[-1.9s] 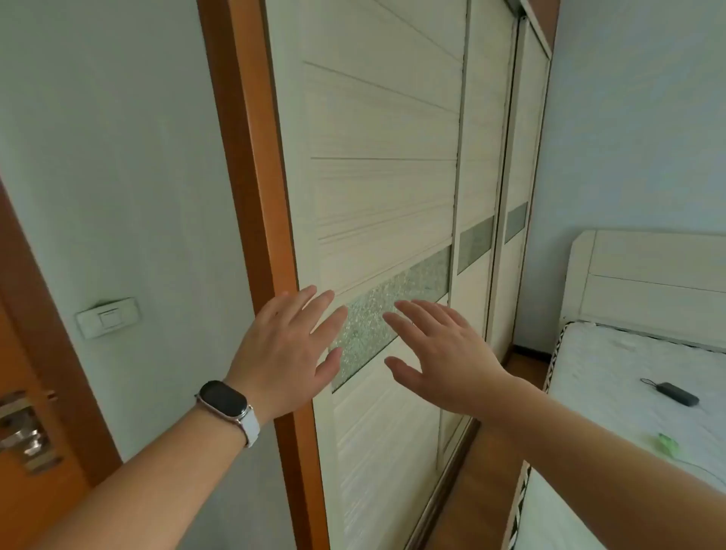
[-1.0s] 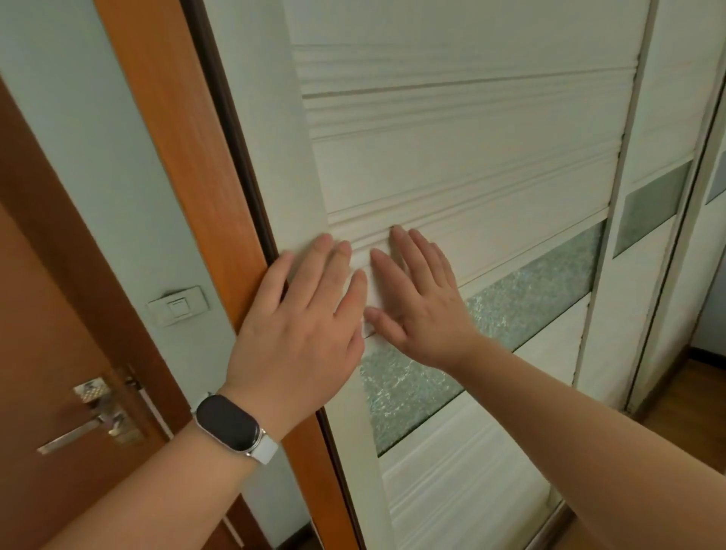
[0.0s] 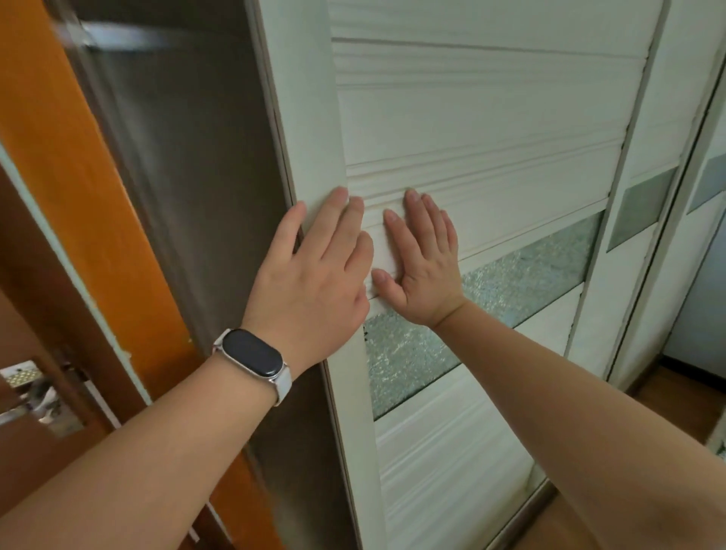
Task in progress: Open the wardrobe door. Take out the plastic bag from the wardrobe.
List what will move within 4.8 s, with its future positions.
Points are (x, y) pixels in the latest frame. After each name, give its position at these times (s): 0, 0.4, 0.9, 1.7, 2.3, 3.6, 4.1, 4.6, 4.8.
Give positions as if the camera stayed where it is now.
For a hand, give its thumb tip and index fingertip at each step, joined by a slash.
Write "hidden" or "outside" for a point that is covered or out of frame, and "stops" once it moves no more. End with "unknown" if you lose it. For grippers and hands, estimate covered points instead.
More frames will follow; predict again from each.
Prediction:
white sliding wardrobe door: (471, 215) (533, 190) (575, 171) (599, 159) (610, 158) (652, 149) (621, 183) stops
left hand: (361, 273)/(354, 228) (434, 244)/(429, 208) (499, 217)/(495, 187) (536, 207)/(539, 184) (559, 198)/(559, 181) (594, 201)/(599, 183) (501, 287)/(502, 269) (395, 372)/(390, 364) (372, 398)/(365, 395)
right hand: (375, 257)/(392, 204) (442, 235)/(455, 188) (502, 213)/(513, 173) (545, 197)/(555, 166) (568, 189)/(578, 162) (602, 188)/(610, 165) (539, 279)/(539, 257) (441, 356)/(435, 342) (417, 383)/(408, 366)

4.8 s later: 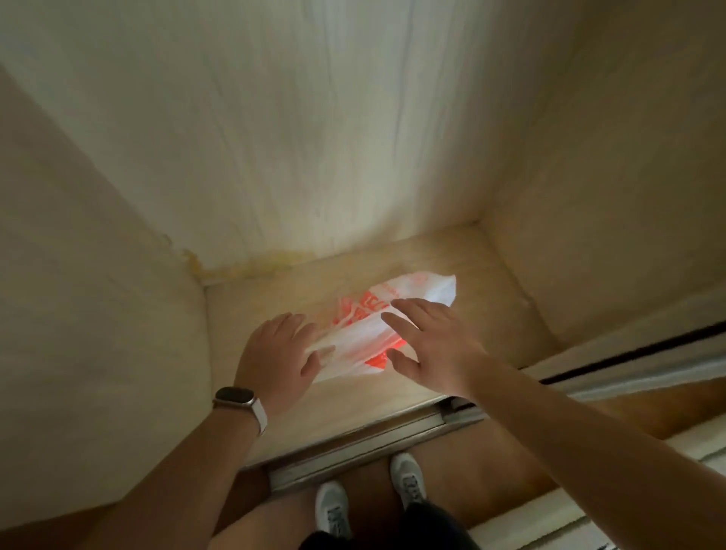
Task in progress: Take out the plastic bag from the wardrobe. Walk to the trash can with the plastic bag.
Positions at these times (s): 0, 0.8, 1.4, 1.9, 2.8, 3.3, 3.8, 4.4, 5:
white plastic bag with red print: (372, 325) (372, 325) (374, 309) (379, 289) (370, 315) outside hidden hidden hidden
left hand: (315, 351)/(311, 333) (300, 363)/(284, 352) (309, 348)/(305, 359) (323, 320)/(320, 330) (285, 317)/(281, 337) (117, 517)/(136, 531) unknown
right hand: (392, 354)/(390, 317) (345, 357)/(343, 338) (348, 359)/(347, 339) (353, 342)/(355, 318) (326, 345)/(309, 294) (247, 486)/(202, 423) outside unknown

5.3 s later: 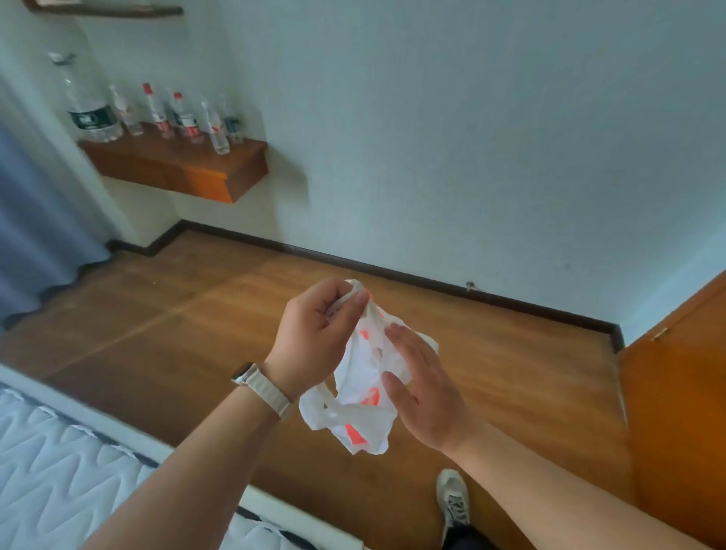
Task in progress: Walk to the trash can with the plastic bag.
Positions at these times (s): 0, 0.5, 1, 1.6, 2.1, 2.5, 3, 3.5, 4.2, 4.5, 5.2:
white plastic bag with red print: (361, 372) (363, 258) (371, 197) (283, 171) (181, 151) (112, 156) (32, 140) outside outside outside outside
left hand: (362, 291)/(355, 309) (357, 187)/(354, 203) (353, 146)/(350, 162) (257, 116)/(260, 128) (162, 102)/(167, 111) (82, 114)/(88, 118) outside/(1, 110) outside outside outside outside
right hand: (380, 365)/(384, 327) (371, 261)/(363, 241) (370, 201)/(358, 186) (295, 176)/(287, 160) (191, 158)/(182, 139) (115, 163)/(106, 147) (36, 149)/(20, 133) outside outside outside outside

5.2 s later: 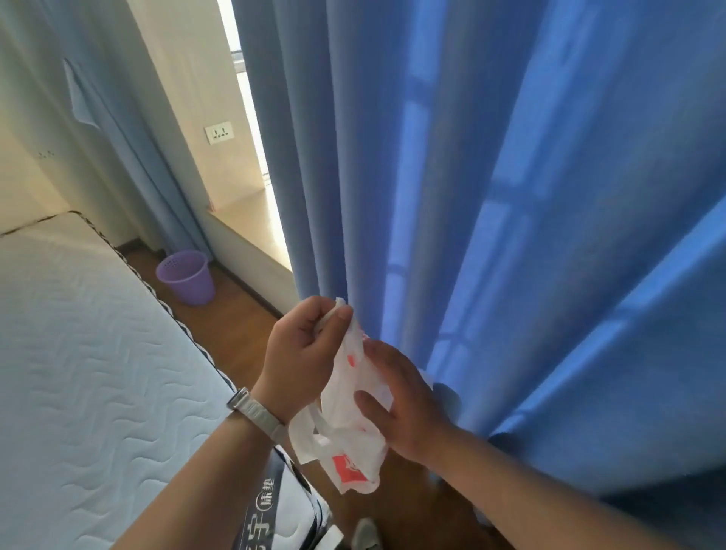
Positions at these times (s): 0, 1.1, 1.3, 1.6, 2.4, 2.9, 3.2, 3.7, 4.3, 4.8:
white plastic bag with red print: (346, 403) (227, 237) (226, 219) (206, 206) (140, 164) (136, 154) (134, 149) (138, 181) (153, 245) (167, 260)
left hand: (346, 306)/(342, 326) (201, 179)/(207, 189) (197, 163)/(203, 174) (178, 155)/(183, 166) (120, 126)/(124, 129) (122, 124)/(125, 124) (122, 124)/(123, 129) (125, 163)/(127, 168) (138, 228)/(140, 231) (148, 237)/(150, 241)
right hand: (350, 389)/(357, 341) (225, 239)/(213, 218) (224, 216)/(210, 198) (208, 206)/(198, 192) (150, 170)/(150, 158) (144, 161)/(144, 159) (142, 159)/(140, 156) (145, 185)/(149, 187) (160, 251)/(160, 246) (180, 259)/(181, 253)

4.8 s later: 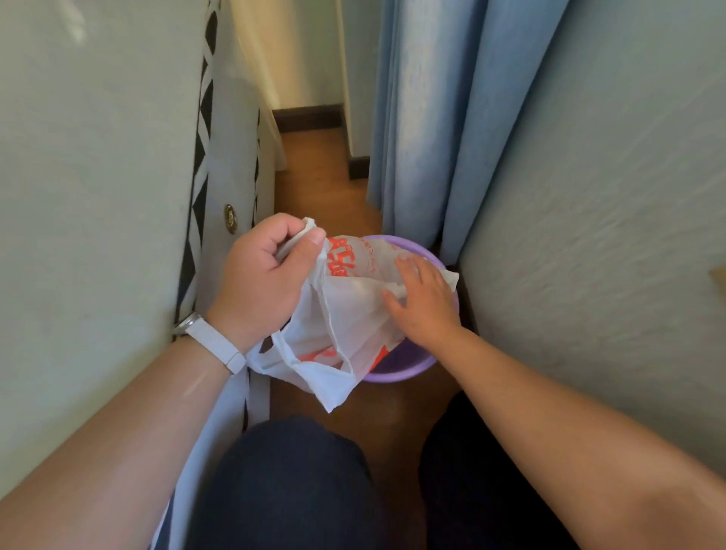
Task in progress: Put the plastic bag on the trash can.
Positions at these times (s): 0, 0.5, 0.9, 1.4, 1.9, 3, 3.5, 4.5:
white plastic bag with red print: (346, 312) (360, 324) (378, 326) (383, 323) (387, 322) (375, 320) (378, 320) (386, 283)
left hand: (318, 229)/(318, 250) (362, 240)/(363, 262) (382, 244)/(387, 266) (369, 293)/(366, 291) (332, 300)/(339, 285) (292, 297)/(269, 264) (339, 288)/(333, 273) (323, 218)/(318, 230)
right hand: (385, 289)/(398, 258) (384, 287)/(377, 275) (401, 287)/(398, 292) (437, 302)/(438, 309) (480, 304)/(472, 305) (451, 302)/(450, 296) (431, 299)/(445, 289) (452, 228)/(454, 239)

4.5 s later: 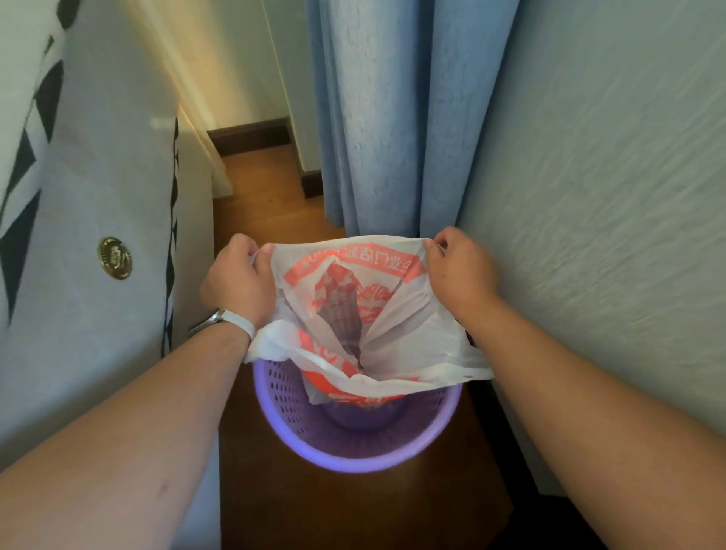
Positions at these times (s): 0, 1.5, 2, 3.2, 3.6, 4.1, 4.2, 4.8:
white plastic bag with red print: (357, 318) (358, 349) (353, 372) (344, 349) (339, 340) (386, 379) (393, 392) (399, 402)
purple perforated trash can: (357, 374) (357, 374) (357, 374) (350, 367) (345, 355) (375, 466) (392, 492) (380, 501)
left hand: (264, 243)/(258, 259) (321, 435)/(307, 441) (302, 477)/(293, 496) (430, 453)/(417, 417) (370, 426)/(372, 418) (356, 374)/(368, 379) (366, 392)/(373, 382) (376, 350)/(350, 377)
right hand: (431, 237)/(436, 250) (453, 411)/(448, 394) (451, 447)/(450, 443) (424, 423)/(429, 372) (410, 420)/(415, 373) (410, 363)/(419, 337) (419, 359)/(422, 337) (461, 349)/(451, 302)

